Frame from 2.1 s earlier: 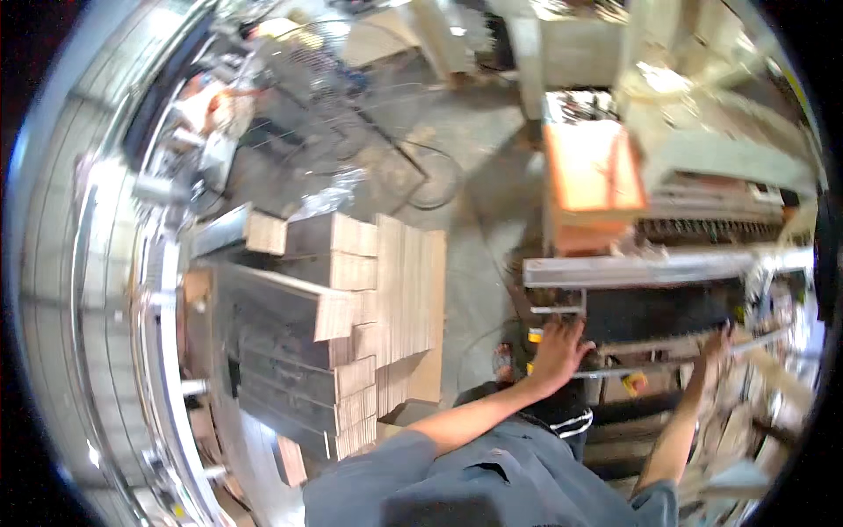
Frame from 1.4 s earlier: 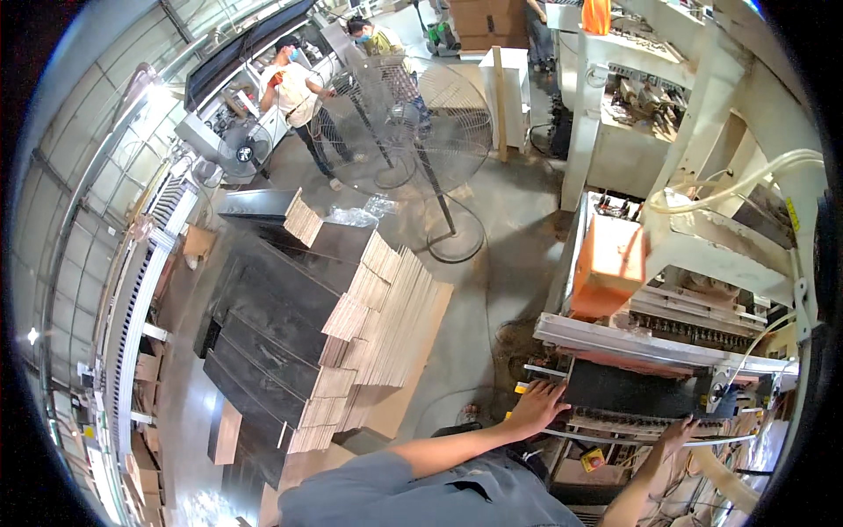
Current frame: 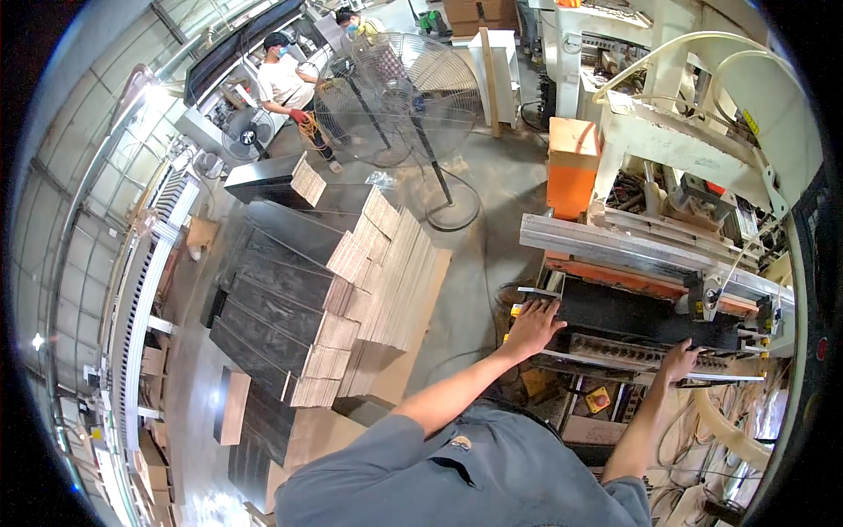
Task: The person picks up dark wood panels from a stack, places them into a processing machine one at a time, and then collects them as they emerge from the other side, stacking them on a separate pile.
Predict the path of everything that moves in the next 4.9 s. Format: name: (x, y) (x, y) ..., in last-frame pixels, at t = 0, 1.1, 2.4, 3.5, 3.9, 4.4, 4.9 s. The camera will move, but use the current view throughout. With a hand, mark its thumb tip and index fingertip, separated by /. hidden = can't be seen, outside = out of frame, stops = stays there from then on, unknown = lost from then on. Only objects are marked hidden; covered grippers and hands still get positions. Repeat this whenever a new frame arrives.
long dark wood panel: (641, 316) (641, 315) (631, 309) (601, 462) (614, 512) outside outside
left hand: (565, 323)/(555, 300) (565, 323)/(554, 301) (576, 327)/(576, 297) (574, 401)/(578, 381) (542, 470)/(545, 458) outside outside
right hand: (690, 337)/(700, 347) (690, 338)/(700, 347) (654, 336)/(646, 335) (597, 488)/(590, 480) (566, 496)/(565, 493) outside outside

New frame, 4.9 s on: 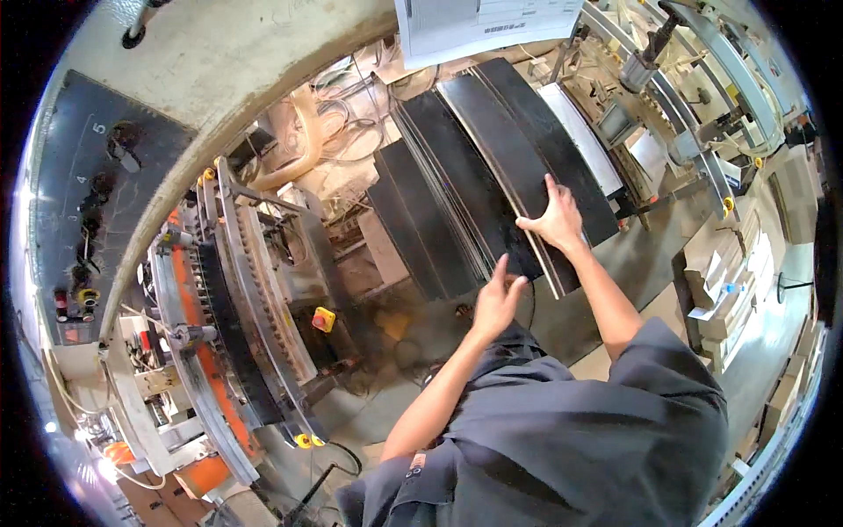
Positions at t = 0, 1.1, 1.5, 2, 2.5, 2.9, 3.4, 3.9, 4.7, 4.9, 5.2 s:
long dark wood panel: (514, 169) (475, 190) hidden hidden hidden hidden hidden hidden hidden hidden hidden
long dark wood panel: outside outside outside outside outside outside (309, 454) (271, 379) (241, 347) (241, 338) (240, 348)
left hand: (519, 281)/(500, 259) (350, 443)/(347, 439) outside outside outside outside/(374, 513) (364, 513)/(361, 496) (318, 453)/(323, 432) (293, 393)/(294, 416) (293, 393)/(291, 413) (291, 393)/(284, 411)
right hand: (522, 220)/(552, 173) (426, 269)/(412, 263) (356, 433)/(349, 431) (375, 526)/(378, 522) outside/(372, 524) (320, 470)/(318, 465) (263, 318)/(271, 316) (259, 260)/(261, 259) (248, 275)/(248, 266) (255, 265)/(254, 255) (259, 279)/(255, 258)

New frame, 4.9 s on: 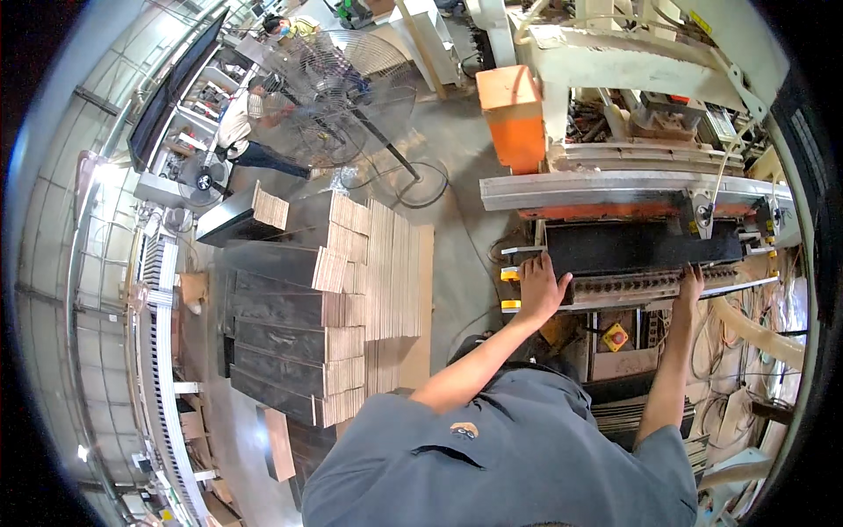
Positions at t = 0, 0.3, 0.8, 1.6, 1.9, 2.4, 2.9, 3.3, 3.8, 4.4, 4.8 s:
long dark wood panel: (645, 246) (638, 243) (628, 249) (628, 251) (631, 251) (633, 250) (631, 249) (632, 245) stops
right hand: (681, 260)/(687, 255) (670, 261)/(686, 261) (681, 270)/(694, 270) (693, 270)/(700, 273) (693, 271)/(703, 271) (692, 274)/(701, 271) (685, 271)/(693, 268) (672, 264)/(686, 260) (668, 261)/(683, 264) stops

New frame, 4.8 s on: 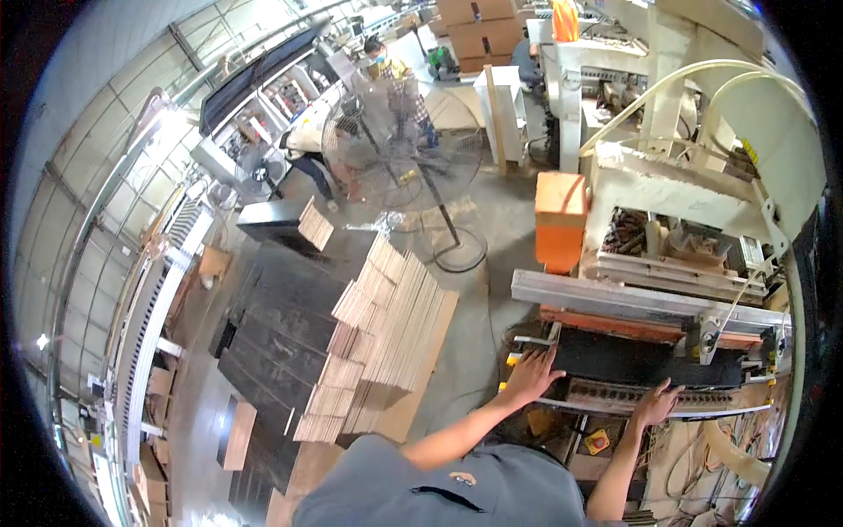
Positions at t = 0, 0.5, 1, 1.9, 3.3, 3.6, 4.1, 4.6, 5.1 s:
long dark wood panel: (641, 362) (637, 362) (640, 361) (645, 361) (603, 513) outside hidden outside outside
left hand: (562, 374)/(552, 344) (563, 375)/(554, 343) (564, 375)/(555, 343) (564, 377)/(555, 345) (561, 417)/(567, 408) outside outside (481, 524)/(486, 515) (436, 434)/(437, 420)
right hand: (668, 380)/(683, 386) (670, 379)/(684, 387) (671, 379)/(685, 387) (663, 382)/(677, 381) outside/(562, 519) outside outside outside outside

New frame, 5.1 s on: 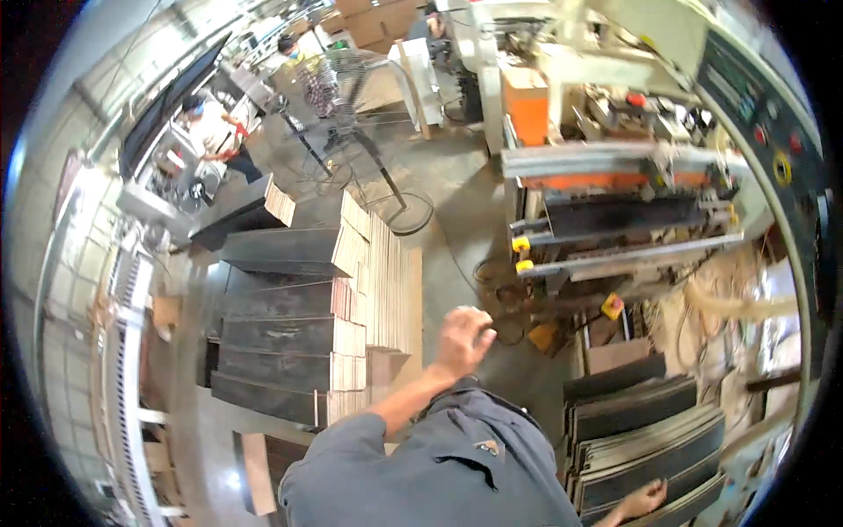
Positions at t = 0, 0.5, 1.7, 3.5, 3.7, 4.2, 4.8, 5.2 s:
long dark wood panel: (279, 250) (277, 239) (539, 258) (632, 252) (625, 241) (636, 237) (629, 223) (631, 222)
left hand: (492, 334)/(486, 320) (344, 231)/(317, 222) (439, 264)/(450, 268) (570, 259)/(555, 244) (575, 256)/(563, 238) (577, 252)/(565, 235) (577, 248)/(563, 233) (574, 248)/(560, 230)
right hand: (659, 476)/(663, 477) (447, 284)/(453, 271) (645, 281)/(639, 281) (674, 267)/(678, 266) (685, 270)/(690, 264) (688, 262)/(691, 259) (681, 253)/(687, 251) (676, 250)/(682, 246)

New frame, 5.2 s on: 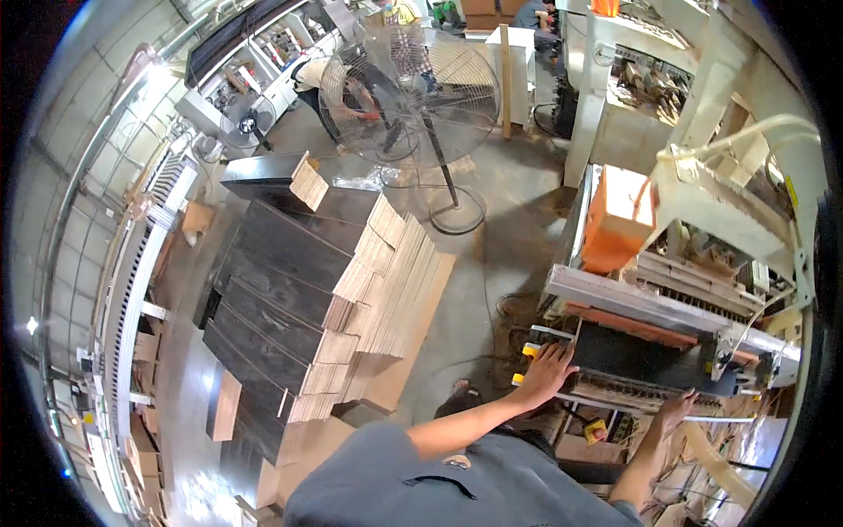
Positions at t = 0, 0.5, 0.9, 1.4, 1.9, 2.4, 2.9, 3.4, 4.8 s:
long dark wood panel: (651, 361) (650, 355) (651, 355) (650, 354) (650, 354) (653, 356) (660, 369) (640, 411) outside
left hand: (576, 366)/(572, 340) (576, 363)/(571, 337) (576, 362)/(570, 337) (576, 363)/(570, 337) (575, 364)/(570, 336) (575, 364)/(571, 339) (584, 368)/(583, 339) (584, 372)/(593, 356) outside
right hand: (684, 391)/(693, 388) (691, 382)/(697, 385) (691, 380)/(695, 384) (691, 380)/(695, 385) (689, 382)/(693, 387) (690, 382)/(699, 386) (648, 382)/(644, 377) (641, 413)/(639, 404) outside

